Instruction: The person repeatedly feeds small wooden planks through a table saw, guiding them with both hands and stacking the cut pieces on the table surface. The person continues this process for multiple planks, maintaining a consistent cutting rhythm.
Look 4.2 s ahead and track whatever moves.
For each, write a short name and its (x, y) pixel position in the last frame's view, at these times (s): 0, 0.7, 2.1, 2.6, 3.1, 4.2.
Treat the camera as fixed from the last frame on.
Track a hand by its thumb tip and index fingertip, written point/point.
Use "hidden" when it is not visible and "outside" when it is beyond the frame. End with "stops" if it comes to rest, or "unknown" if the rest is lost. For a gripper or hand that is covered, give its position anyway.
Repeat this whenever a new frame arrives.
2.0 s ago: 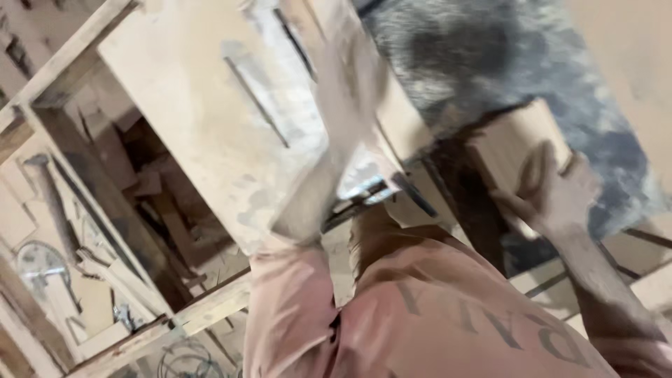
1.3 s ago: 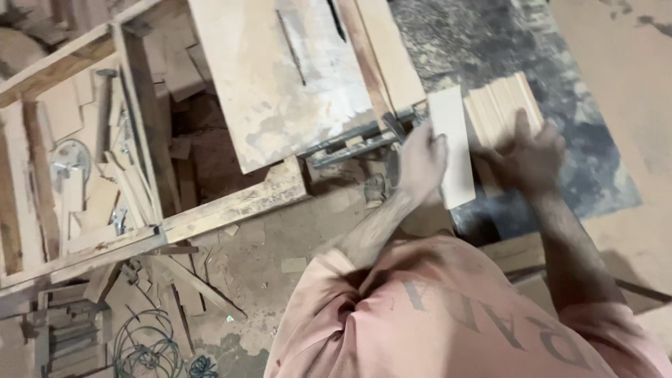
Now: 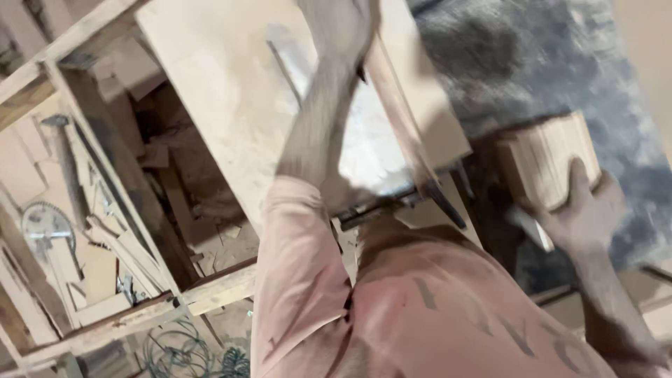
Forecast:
stack of small wooden planks: (549, 168) (540, 146) (546, 154) (536, 135) (533, 134) (539, 145)
small wooden plank: hidden hidden hidden (491, 129) (372, 141) hidden
right hand: (525, 204)/(579, 166) (514, 165)/(564, 127) (531, 184)/(574, 155) (509, 163)/(556, 124) (511, 159)/(553, 122) (523, 180)/(566, 146)

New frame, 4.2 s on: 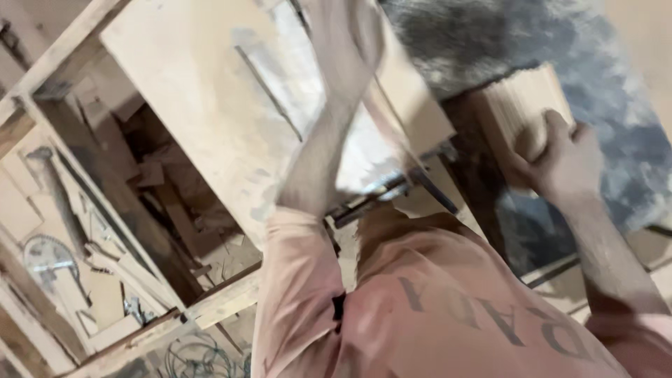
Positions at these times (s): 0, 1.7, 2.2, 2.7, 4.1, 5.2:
stack of small wooden planks: (525, 121) (560, 160) (548, 156) (536, 131) (546, 148) (535, 119)
left hand: (402, 47)/(382, 13) (318, 55)/(298, 35) (457, 67)/(427, 26) (493, 138)/(489, 116) outside (345, 114)/(329, 97)
right hand: (513, 159)/(553, 118) (537, 202)/(580, 172) (527, 196)/(573, 153) (510, 165)/(552, 120) (526, 186)/(571, 144) (517, 160)/(548, 116)

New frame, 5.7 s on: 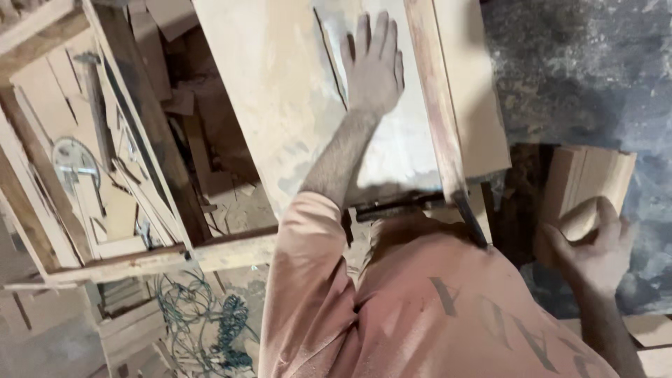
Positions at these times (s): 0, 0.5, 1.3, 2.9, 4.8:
stack of small wooden planks: (586, 197) (579, 186) (577, 172) (588, 201) (604, 195)
left hand: (398, 52)/(389, 20) outside (543, 164)/(551, 135) outside outside
right hand: (547, 230)/(598, 211) (543, 220)/(599, 192) (554, 211)/(593, 172) (563, 240)/(611, 216) (572, 229)/(616, 204)

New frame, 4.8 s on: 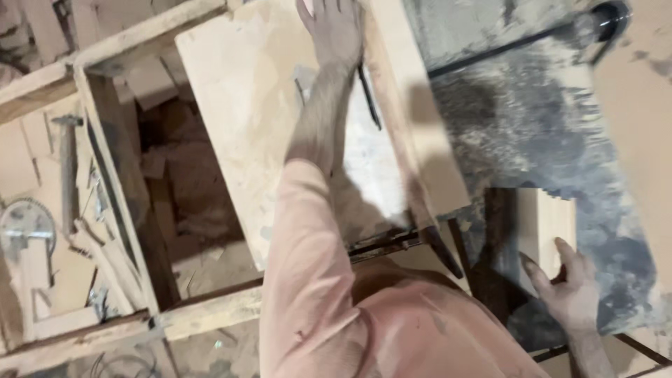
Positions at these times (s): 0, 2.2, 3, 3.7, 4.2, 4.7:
stack of small wooden planks: (547, 233) (538, 245) (526, 283) (534, 237) (541, 242) (555, 231)
small wooden plank: hidden hidden hidden (380, 169) (362, 112) hidden
right hand: (529, 266)/(558, 240) (527, 273)/(568, 246) (524, 367)/(535, 293) (517, 288)/(541, 263) (522, 281)/(552, 269) (542, 269)/(547, 262)

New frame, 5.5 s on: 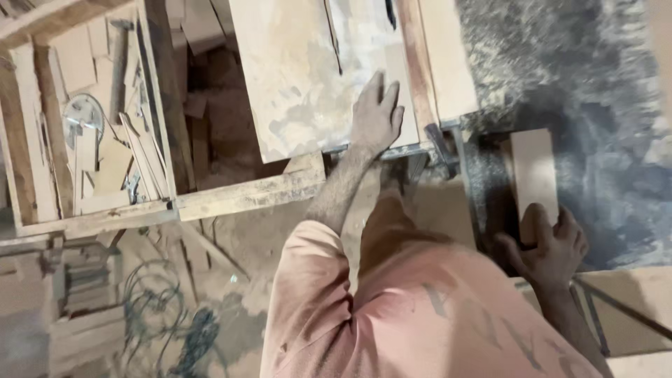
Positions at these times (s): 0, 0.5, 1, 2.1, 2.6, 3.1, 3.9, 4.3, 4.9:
stack of small wooden planks: (533, 181) (539, 192) (553, 178) (534, 199) (554, 187) (514, 169) (532, 204) (547, 184) (517, 172)
small wooden plank: (400, 94) (385, 8) outside hidden hidden hidden hidden hidden hidden
small wooden plank: hidden hidden hidden (388, 34) outside hidden hidden hidden hidden
small wooden plank: hidden hidden hidden hidden hidden (424, 131) (387, 21) hidden hidden
left hand: (402, 108)/(395, 82) (384, 1)/outside (472, 88)/(452, 36) (395, 36)/(387, 7) outside (431, 143)/(417, 113) (387, 8)/outside outside (400, 105)/(374, 89)
right hand: (508, 234)/(539, 208) (511, 231)/(542, 213) (544, 214)/(546, 204) (503, 246)/(539, 224) (533, 232)/(553, 218) (508, 218)/(527, 190) (511, 244)/(541, 228) (531, 220)/(543, 212) (506, 223)/(527, 203)

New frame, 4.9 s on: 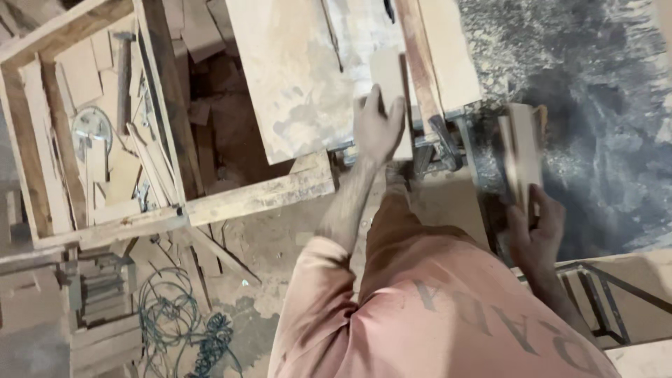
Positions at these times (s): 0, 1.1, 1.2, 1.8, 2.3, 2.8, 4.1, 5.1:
stack of small wooden planks: (523, 160) (555, 160) (513, 142) (538, 166) (539, 184) (521, 124) hidden hidden
small wooden plank: (392, 103) outside outside hidden hidden hidden hidden hidden
small wooden plank: hidden hidden hidden (402, 89) (385, 13) outside hidden hidden
left hand: (401, 98)/(373, 84) outside (479, 107)/(461, 54) (408, 102)/(397, 75) (384, 5)/outside (382, 25)/outside unknown
right hand: (515, 211)/(535, 190) (538, 204)/(555, 181) (510, 197)/(516, 171) (534, 210)/(547, 196) (532, 231)/(551, 215) (510, 181)/(528, 160) (552, 220)/(572, 217) outside

